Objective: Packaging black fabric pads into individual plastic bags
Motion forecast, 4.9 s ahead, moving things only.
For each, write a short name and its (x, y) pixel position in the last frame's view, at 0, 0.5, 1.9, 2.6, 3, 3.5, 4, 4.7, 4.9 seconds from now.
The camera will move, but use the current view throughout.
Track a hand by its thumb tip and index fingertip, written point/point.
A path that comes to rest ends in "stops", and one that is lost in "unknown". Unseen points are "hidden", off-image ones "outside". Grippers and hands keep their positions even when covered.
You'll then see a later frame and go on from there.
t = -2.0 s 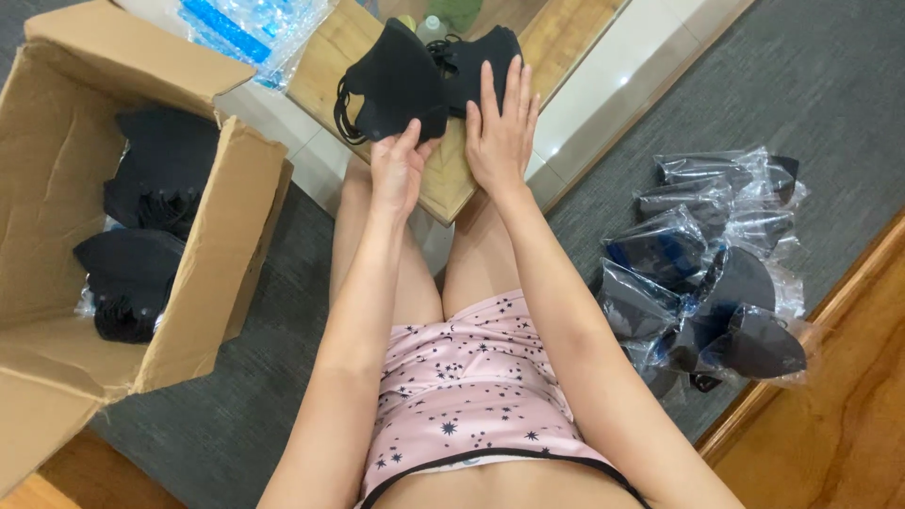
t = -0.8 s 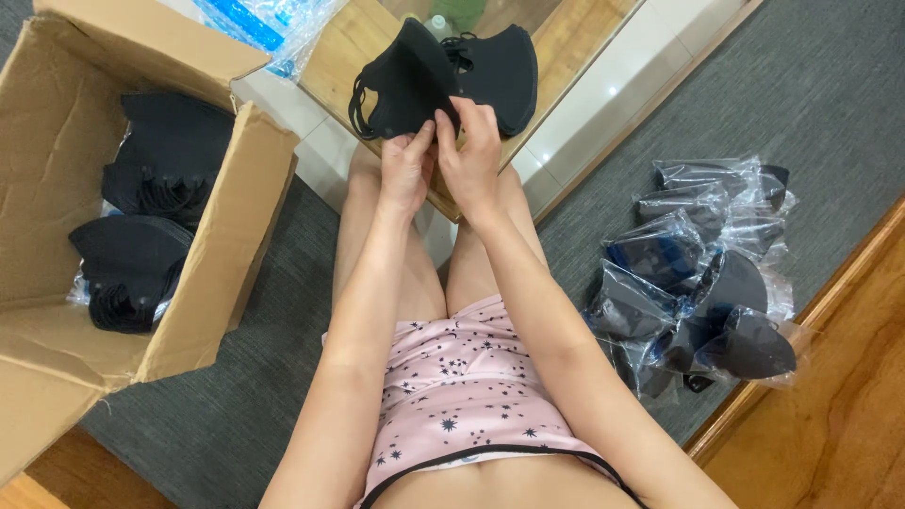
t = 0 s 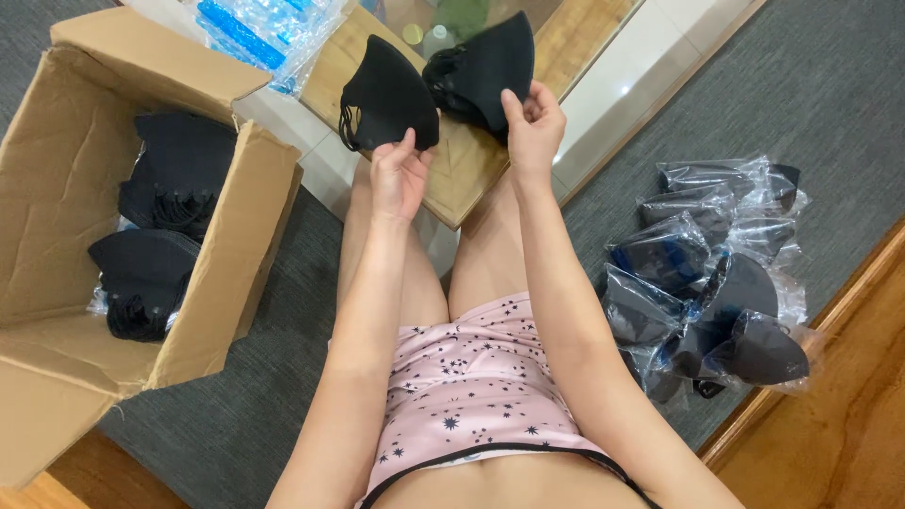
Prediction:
small bunch of black fabric pads: (390, 96) (399, 97) (409, 94) (404, 102) (400, 102) stops
black fabric pad: hidden hidden (411, 90) (421, 84) (449, 61) (489, 74) stops
left hand: (407, 133)/(407, 144) (417, 136)/(426, 126) (430, 136)/(433, 133) (428, 136)/(431, 125) (421, 135)/(419, 109) (417, 133)/(423, 107) (419, 135)/(417, 106) (421, 136)/(421, 118) (423, 136)/(425, 121)
right hand: (508, 97)/(515, 82) (504, 106)/(540, 64) (465, 106)/(463, 83) (449, 121)/(453, 105) (480, 95)/(486, 80) (515, 101)/(530, 81) (510, 106)/(524, 79) stops

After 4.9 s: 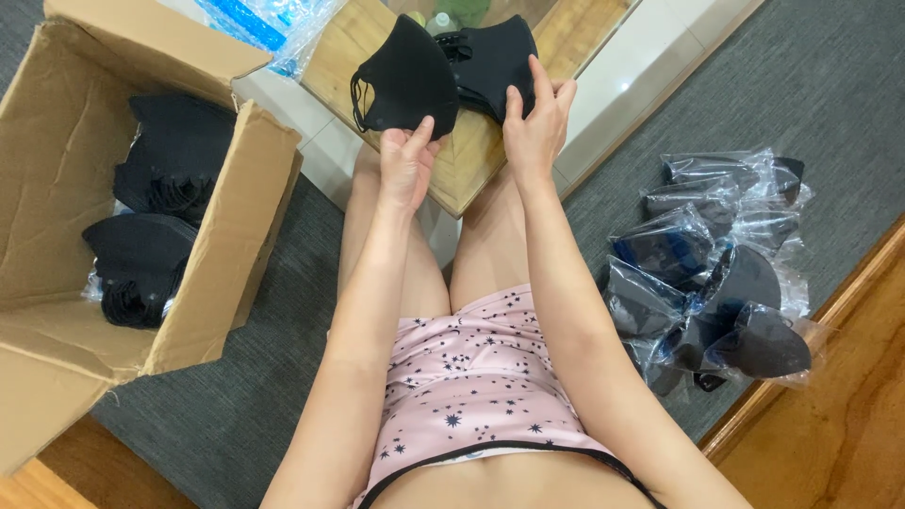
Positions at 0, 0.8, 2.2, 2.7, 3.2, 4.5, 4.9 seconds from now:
black fabric pad: (409, 76) (424, 70) (501, 63) (496, 64) (503, 58) hidden hidden
black fabric pad: hidden hidden (412, 76) (411, 80) (419, 76) (498, 65) (494, 65)
left hand: (429, 123)/(432, 107) (432, 123)/(437, 142) (434, 123)/(426, 88) (431, 127)/(430, 105) (434, 125)/(438, 120) (429, 120)/(429, 91) (429, 120)/(426, 89)
right hand: (514, 90)/(534, 60) (447, 115)/(450, 97) (511, 96)/(527, 68) (508, 94)/(523, 63) (457, 101)/(457, 73) (526, 93)/(544, 69) (522, 95)/(531, 68)

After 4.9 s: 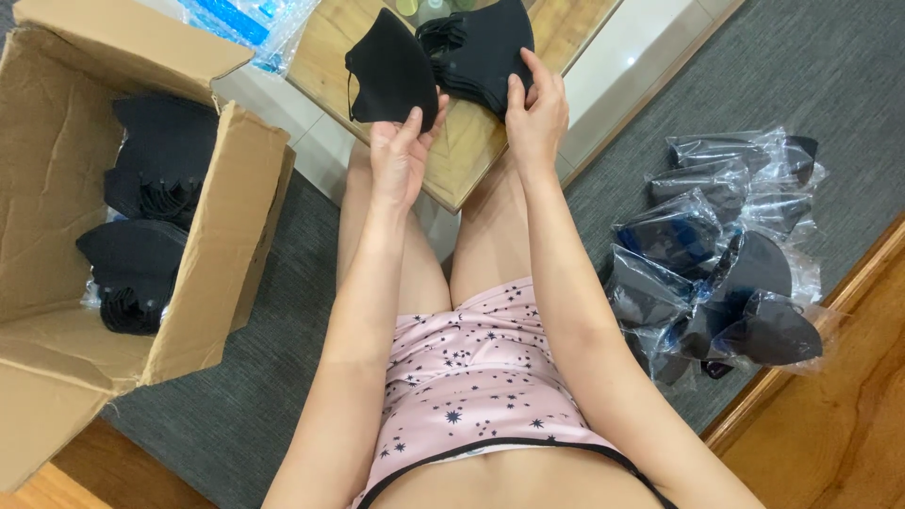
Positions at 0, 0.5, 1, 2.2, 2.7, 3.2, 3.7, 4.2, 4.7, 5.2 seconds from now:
stack of black fabric pads: (478, 59) (478, 59) (478, 59) (474, 80) (488, 135) (469, 114) (474, 129) (474, 126) (474, 124) (446, 115)
left hand: (419, 111)/(415, 79) (420, 112)/(423, 85) (426, 113)/(435, 120) (424, 109)/(406, 81) (466, 141)/(452, 100) (440, 141)/(451, 62) (448, 155)/(464, 94) (450, 151)/(475, 86) (446, 154)/(471, 79) (384, 101)/(421, 82)
right hand: (516, 81)/(525, 51) (515, 80)/(523, 50) (430, 105)/(435, 92) (500, 95)/(524, 65) (495, 154)/(525, 126) (480, 151)/(504, 115) (487, 159)/(500, 102) (485, 156)/(494, 78) (488, 155)/(487, 97) (462, 140)/(463, 110)

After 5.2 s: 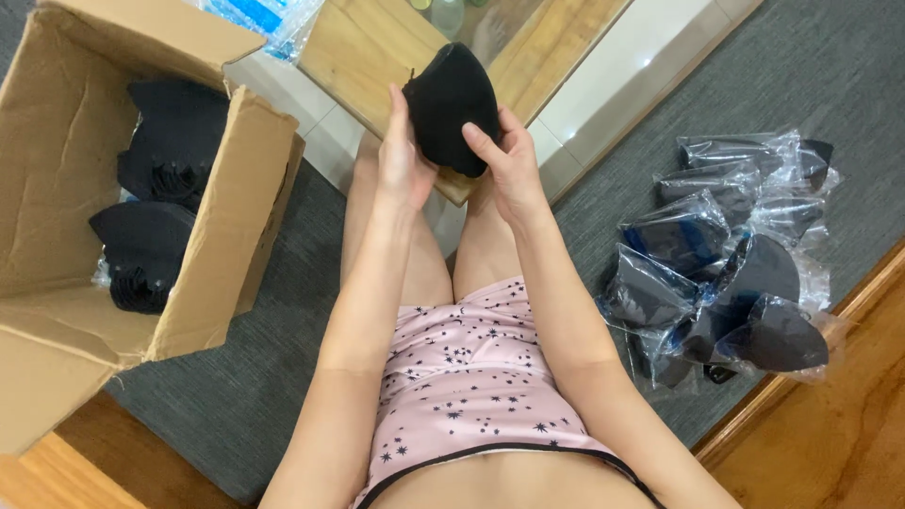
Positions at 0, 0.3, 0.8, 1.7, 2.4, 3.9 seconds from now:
stack of black fabric pads: (452, 107) (450, 103) (473, 80) (503, 82) (482, 81) (493, 118)
clear plastic bag with blue stripes: hidden hidden (255, 11) (410, 28) (409, 38) (491, 115)
left hand: (394, 92)/(432, 76) (418, 87)/(455, 79) (326, 16)/outside (390, 102)/(403, 72) (432, 61)/(432, 60) (411, 126)/(429, 95)
right hand: (468, 134)/(471, 104) (468, 121)/(469, 96) (492, 95)/(490, 74) (522, 99)/(505, 82) (495, 85)/(486, 80) (497, 141)/(498, 92)

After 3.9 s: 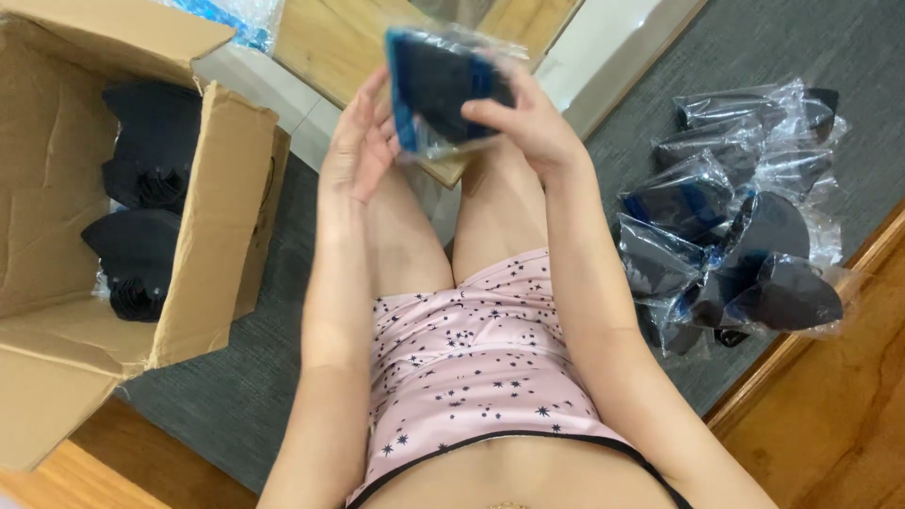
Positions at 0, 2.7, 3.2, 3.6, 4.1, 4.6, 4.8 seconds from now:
stack of black fabric pads: (452, 93) (762, 147) stops
clear plastic bag with blue stripes: (450, 91) (767, 149) stops
thick stack of black fabric pads: (134, 260) hidden (136, 234) (223, 174) (412, 46) (416, 64) (416, 63)
right hand: (468, 117)/(464, 63) (380, 47)/(367, 42) (379, 48)/(364, 41) (386, 46)/(374, 12) (426, 76)/(413, 20) (432, 93)/(422, 44) (431, 93)/(421, 38)

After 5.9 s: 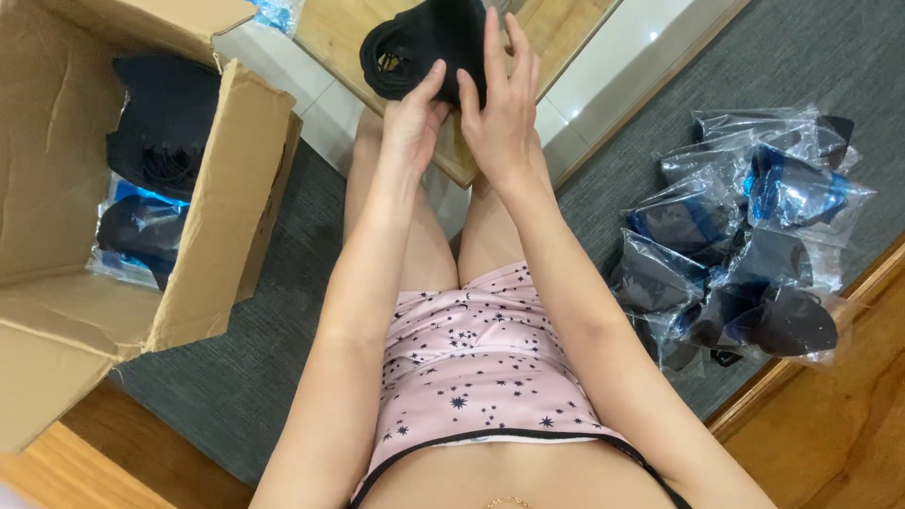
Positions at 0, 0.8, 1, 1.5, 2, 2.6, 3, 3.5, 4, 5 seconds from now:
thick stack of black fabric pads: (424, 49) (384, 57) (385, 53) (392, 57) (392, 54) (394, 54) (383, 60) (383, 51) (389, 53) (397, 58)
black fabric pad: hidden (527, 25) (512, 33) (491, 41) (491, 41) (491, 41) (491, 41) hidden hidden hidden
black fabric pad: hidden hidden hidden hidden hidden (413, 44) (482, 32) (500, 26) stops
left hand: (438, 72)/(435, 55) (400, 76)/(395, 59) (401, 75)/(396, 59) (408, 80)/(396, 59) (413, 82)/(404, 62) (416, 82)/(407, 62) (405, 82)/(396, 58) (400, 77)/(387, 54) (404, 82)/(398, 61) (418, 82)/(416, 70)
right hand: (463, 73)/(488, 19) (533, 33)/(534, 20) (524, 52)/(545, 23) (484, 72)/(497, 35) (433, 70)/(449, 15) (454, 49)/(453, 36) (528, 24)/(523, 21) (487, 63)/(500, 19) (490, 62)/(504, 19) (445, 70)/(450, 49)

